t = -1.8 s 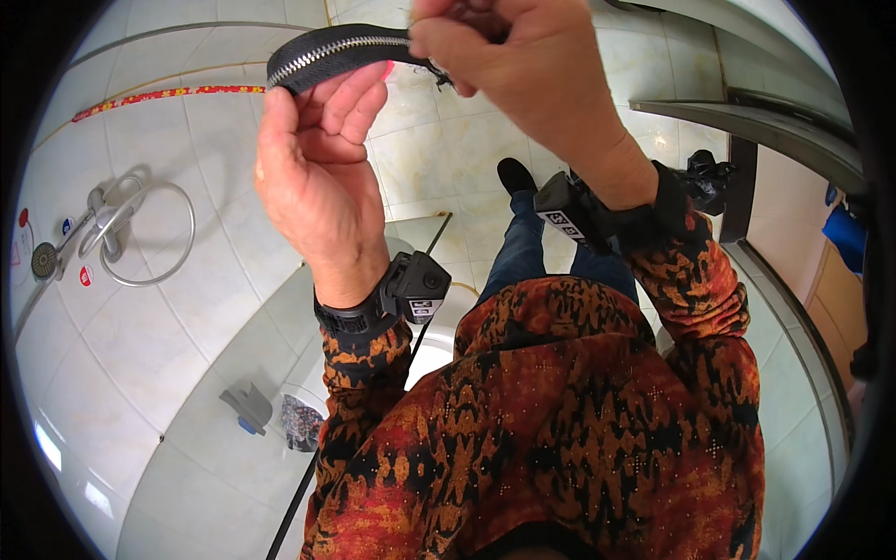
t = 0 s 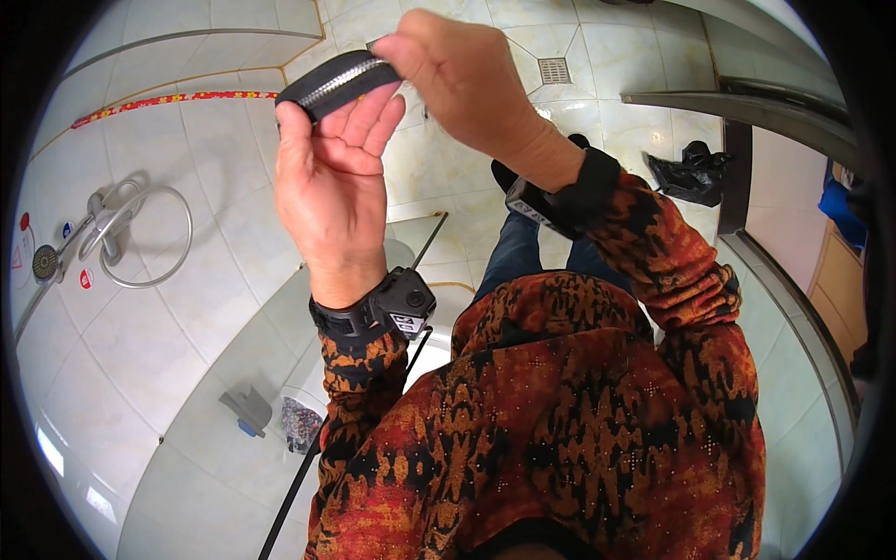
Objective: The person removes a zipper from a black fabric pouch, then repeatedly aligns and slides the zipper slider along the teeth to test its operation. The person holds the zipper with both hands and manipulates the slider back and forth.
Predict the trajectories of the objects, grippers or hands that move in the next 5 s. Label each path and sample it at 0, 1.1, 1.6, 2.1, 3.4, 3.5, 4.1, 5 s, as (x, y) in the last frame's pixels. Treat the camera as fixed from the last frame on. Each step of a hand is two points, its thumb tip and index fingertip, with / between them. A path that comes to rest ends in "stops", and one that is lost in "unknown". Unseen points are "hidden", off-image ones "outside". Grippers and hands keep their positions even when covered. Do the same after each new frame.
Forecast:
black zipper with metal teeth: (340, 80) (343, 88) (355, 94) (368, 99) (356, 80) (349, 76) (366, 77) (411, 73)
black fabric scrap with threads: hidden hidden hidden hidden hidden (474, 55) (430, 127) hidden
left hand: (272, 110)/(333, 75) (251, 119)/(306, 81) (258, 123)/(312, 86) (266, 108)/(317, 78) (279, 91)/(298, 81) (261, 98)/(278, 79) (279, 107)/(297, 93) (419, 86)/(385, 57)
right hand: (373, 67)/(411, 70) (407, 43)/(422, 54) (418, 47)/(424, 57) (383, 85)/(392, 86) (429, 29)/(428, 48) (447, 18)/(447, 37) (390, 94)/(385, 100) (430, 39)/(450, 78)

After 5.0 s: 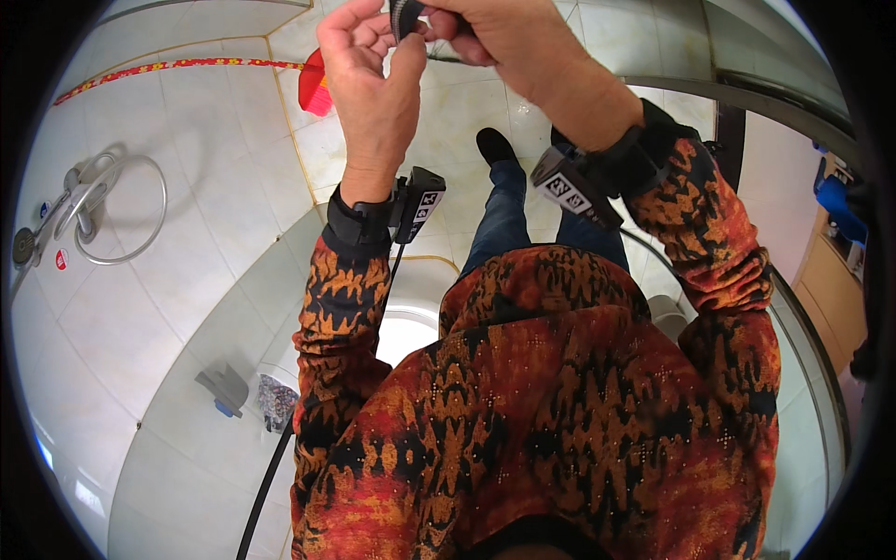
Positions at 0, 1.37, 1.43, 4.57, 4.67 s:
black zipper with metal teeth: (406, 17) (405, 77) (403, 81) (385, 101) (389, 101)
left hand: (414, 33)/(378, 2) (372, 84)/(395, 59) (372, 83)/(399, 58) (339, 98)/(364, 100) (343, 98)/(367, 99)
right hand: outside/(450, 23) (444, 9)/(443, 16) (433, 18)/(436, 26) (404, 27)/(409, 43) (391, 53)/(398, 63)

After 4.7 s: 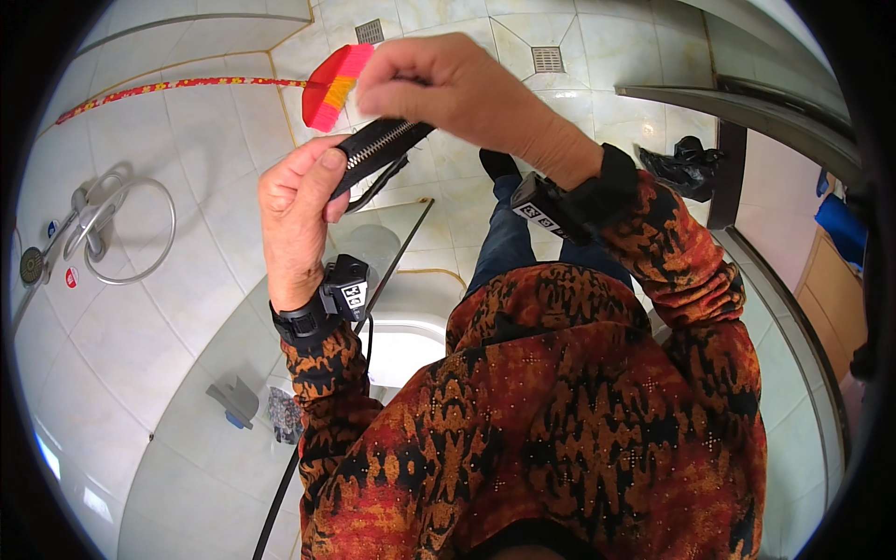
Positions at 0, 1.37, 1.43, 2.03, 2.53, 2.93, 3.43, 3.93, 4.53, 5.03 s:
black zipper with metal teeth: (372, 147) (338, 114) (339, 114) (326, 108) (348, 106) (319, 126) (345, 117) (349, 154) (341, 130) (292, 119)
black fabric scrap with threads: hidden (415, 114) (413, 112) (437, 80) (425, 86) (417, 91) hidden hidden hidden (407, 124)
left hand: (333, 146)/(355, 142) (310, 130)/(330, 115) (311, 131)/(334, 116) (314, 123)/(334, 124) (331, 129)/(349, 129) (304, 140)/(326, 142) (324, 137)/(344, 138) (346, 158)/(357, 153) (346, 150)/(348, 156) (284, 139)/(305, 132)
right hand: (369, 107)/(378, 112) (380, 77)/(384, 106) (376, 79)/(380, 109) (406, 38)/(404, 67) (358, 85)/(385, 101) (385, 61)/(379, 85) (370, 76)/(379, 103) (345, 117)/(335, 114) (353, 49)/(357, 65) (354, 103)/(349, 109)

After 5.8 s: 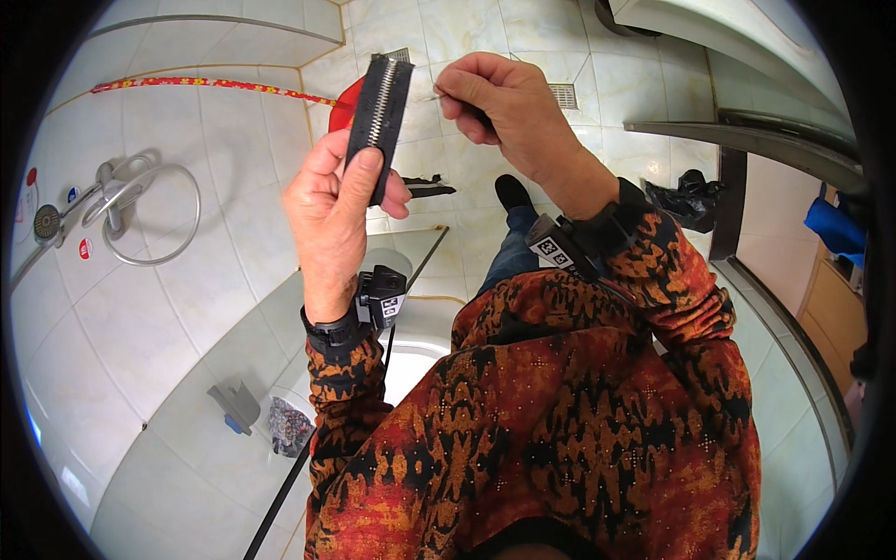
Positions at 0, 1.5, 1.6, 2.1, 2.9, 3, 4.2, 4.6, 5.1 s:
black zipper with metal teeth: (378, 123) (404, 153) (392, 146) (379, 135) (388, 130) (389, 131) (393, 179) (393, 148) (377, 136)
black fabric scrap with threads: (477, 115) hidden hidden (432, 122) (442, 118) (447, 116) hidden hidden (466, 129)
left hand: (371, 150)/(380, 138) (388, 168)/(399, 147) (371, 159)/(385, 136) (357, 135)/(377, 116) (380, 140)/(393, 130) (383, 141)/(396, 134) (378, 165)/(392, 143) (368, 157)/(387, 140) (353, 153)/(372, 133)
right hand: (441, 75)/(444, 91) (450, 83)/(446, 91) (454, 76)/(455, 91) (393, 144)/(402, 152) (407, 126)/(414, 132) (413, 116)/(419, 120) (391, 140)/(393, 132) (464, 38)/(469, 59) (423, 93)/(425, 114)

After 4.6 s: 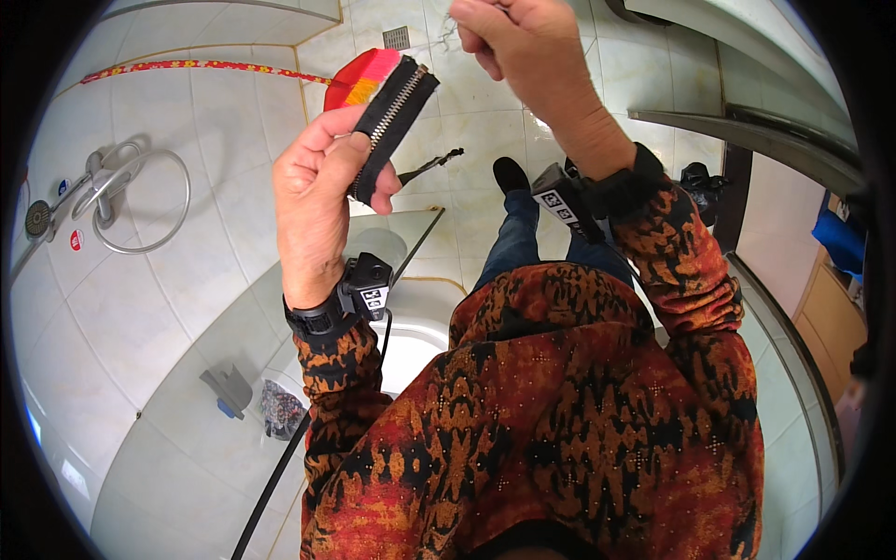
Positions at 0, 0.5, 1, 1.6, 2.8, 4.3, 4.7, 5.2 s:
black zipper with metal teeth: (385, 126) (367, 113) (379, 104) (303, 144) (313, 123) (329, 101) (354, 127) (325, 132)
black fabric scrap with threads: hidden (464, 107) hidden hidden (381, 84) (389, 65) (441, 74) (427, 73)
left hand: (358, 136)/(379, 118) (342, 132)/(362, 110) (382, 119)/(378, 87) (243, 129)/(281, 55) (256, 99)/(315, 38) (329, 101)/(376, 86) (324, 105)/(364, 64) (246, 124)/(292, 64)
right hand: (464, 12)/(469, 35) (418, 68)/(420, 90) (408, 55)/(424, 81) (463, 57)/(458, 77) (341, 112)/(348, 108) (354, 89)/(365, 82) (395, 42)/(395, 50) (417, 81)/(415, 88)

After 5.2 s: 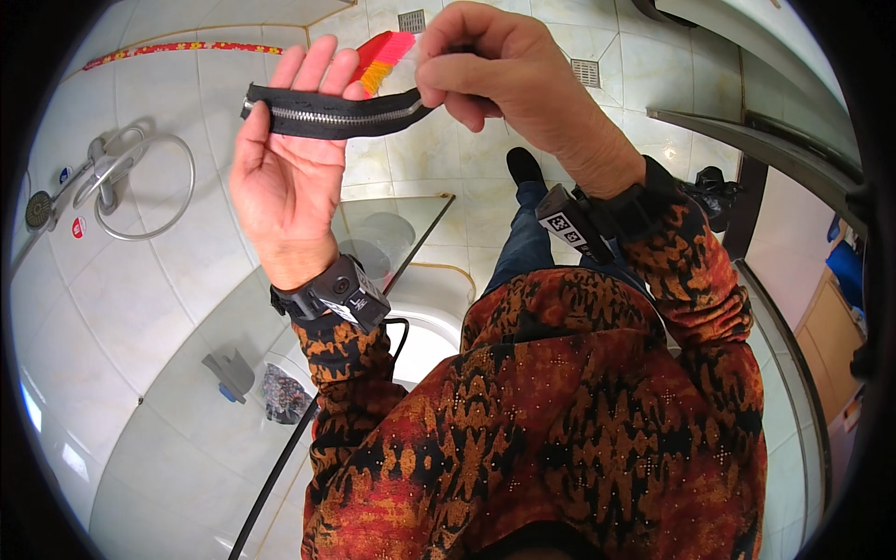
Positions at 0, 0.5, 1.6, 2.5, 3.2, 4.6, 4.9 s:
black zipper with metal teeth: (336, 119) (342, 97) (345, 70) (360, 73) (369, 70) (378, 90) (373, 103)
black fabric scrap with threads: (447, 60) (433, 59) (442, 26) (435, 34) (440, 31) hidden hidden
left hand: (251, 109)/(302, 47) (256, 87)/(301, 28) (318, 75)/(335, 59) (351, 75)/(366, 73) (381, 82)/(384, 70) (394, 122)/(401, 94) (394, 120)/(407, 110)
right hand: (437, 68)/(435, 75) (399, 75)/(396, 83) (400, 37)/(403, 35) (404, 43)/(407, 41) (413, 36)/(405, 36) (372, 40)/(386, 58) (382, 25)/(396, 45)

